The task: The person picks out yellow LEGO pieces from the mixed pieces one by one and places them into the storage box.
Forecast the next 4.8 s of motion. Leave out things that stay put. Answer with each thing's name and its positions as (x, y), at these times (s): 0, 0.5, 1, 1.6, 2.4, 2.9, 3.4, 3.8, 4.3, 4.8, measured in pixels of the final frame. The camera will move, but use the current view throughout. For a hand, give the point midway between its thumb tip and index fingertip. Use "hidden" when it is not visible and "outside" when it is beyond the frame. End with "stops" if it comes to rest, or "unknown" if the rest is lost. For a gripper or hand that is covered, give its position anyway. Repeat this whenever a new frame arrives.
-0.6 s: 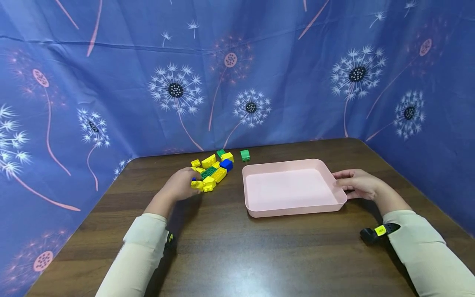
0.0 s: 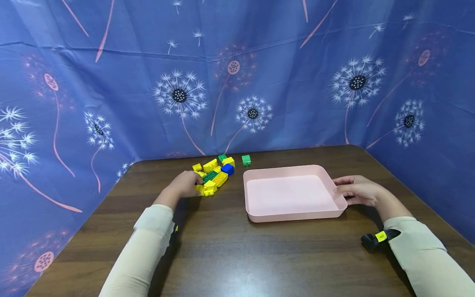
wide sloped yellow LEGO brick: (200, 189) (199, 190) (198, 190) (205, 186) (230, 185) (243, 183) (262, 186) (275, 184) (284, 182) (289, 185)
left hand: (204, 190) (203, 192) (201, 193) (208, 189) (235, 189) (249, 187) (268, 189) (280, 188) (292, 183) (298, 186)

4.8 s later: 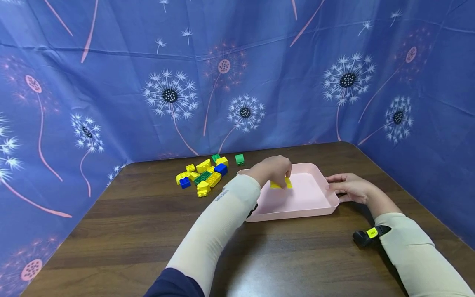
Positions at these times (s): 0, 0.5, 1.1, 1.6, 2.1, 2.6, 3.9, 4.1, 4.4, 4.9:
wide sloped yellow LEGO brick: (282, 184) (271, 184) stops
left hand: (290, 185) (280, 183) (276, 182) (275, 181) (269, 183) (260, 190) (228, 193) (223, 193) (215, 195) (212, 198)

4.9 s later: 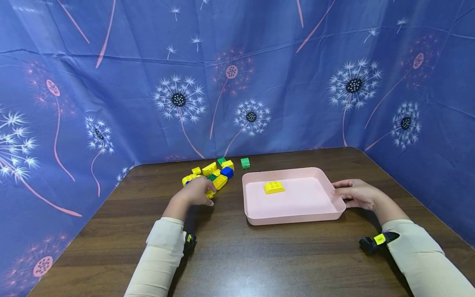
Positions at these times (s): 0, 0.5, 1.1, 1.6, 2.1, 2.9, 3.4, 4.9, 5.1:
small flat yellow LEGO plate: (210, 196) (209, 196) (211, 200) (210, 199) (216, 195) (245, 190) (258, 191) (299, 201) (298, 202)
left hand: (218, 200) (216, 202) (215, 204) (214, 203) (221, 198) (250, 192) (264, 195) (303, 201) (302, 203)

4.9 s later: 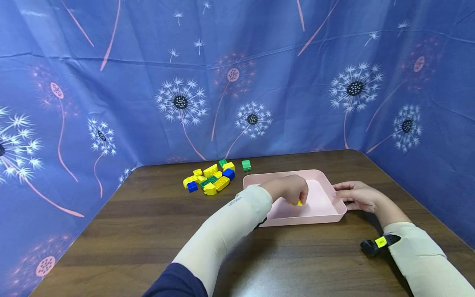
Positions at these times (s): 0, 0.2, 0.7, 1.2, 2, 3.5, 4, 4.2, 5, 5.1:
left hand: (304, 203) (302, 205) (302, 204) (299, 195) (281, 195) (248, 191) (234, 189) (226, 188) (218, 190) (218, 191)

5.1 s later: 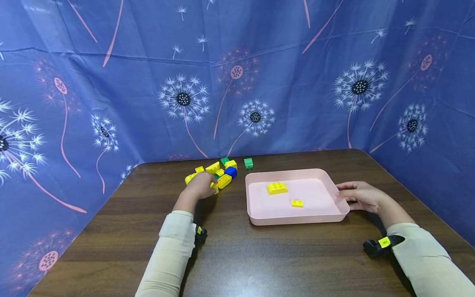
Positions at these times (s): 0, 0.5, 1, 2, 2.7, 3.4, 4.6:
chunky yellow LEGO brick: (214, 187) (213, 190) (214, 189) (234, 185) (245, 188) (258, 184) (261, 182)
left hand: (220, 189) (219, 192) (221, 190) (242, 188) (255, 192) (266, 187) (269, 181)

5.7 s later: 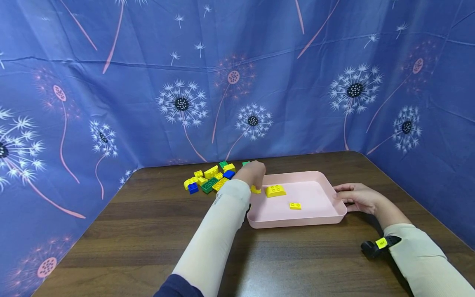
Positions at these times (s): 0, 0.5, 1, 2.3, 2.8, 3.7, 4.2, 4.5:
left hand: (264, 186) (265, 186) (262, 182) (229, 192) (228, 187) (230, 191) stops

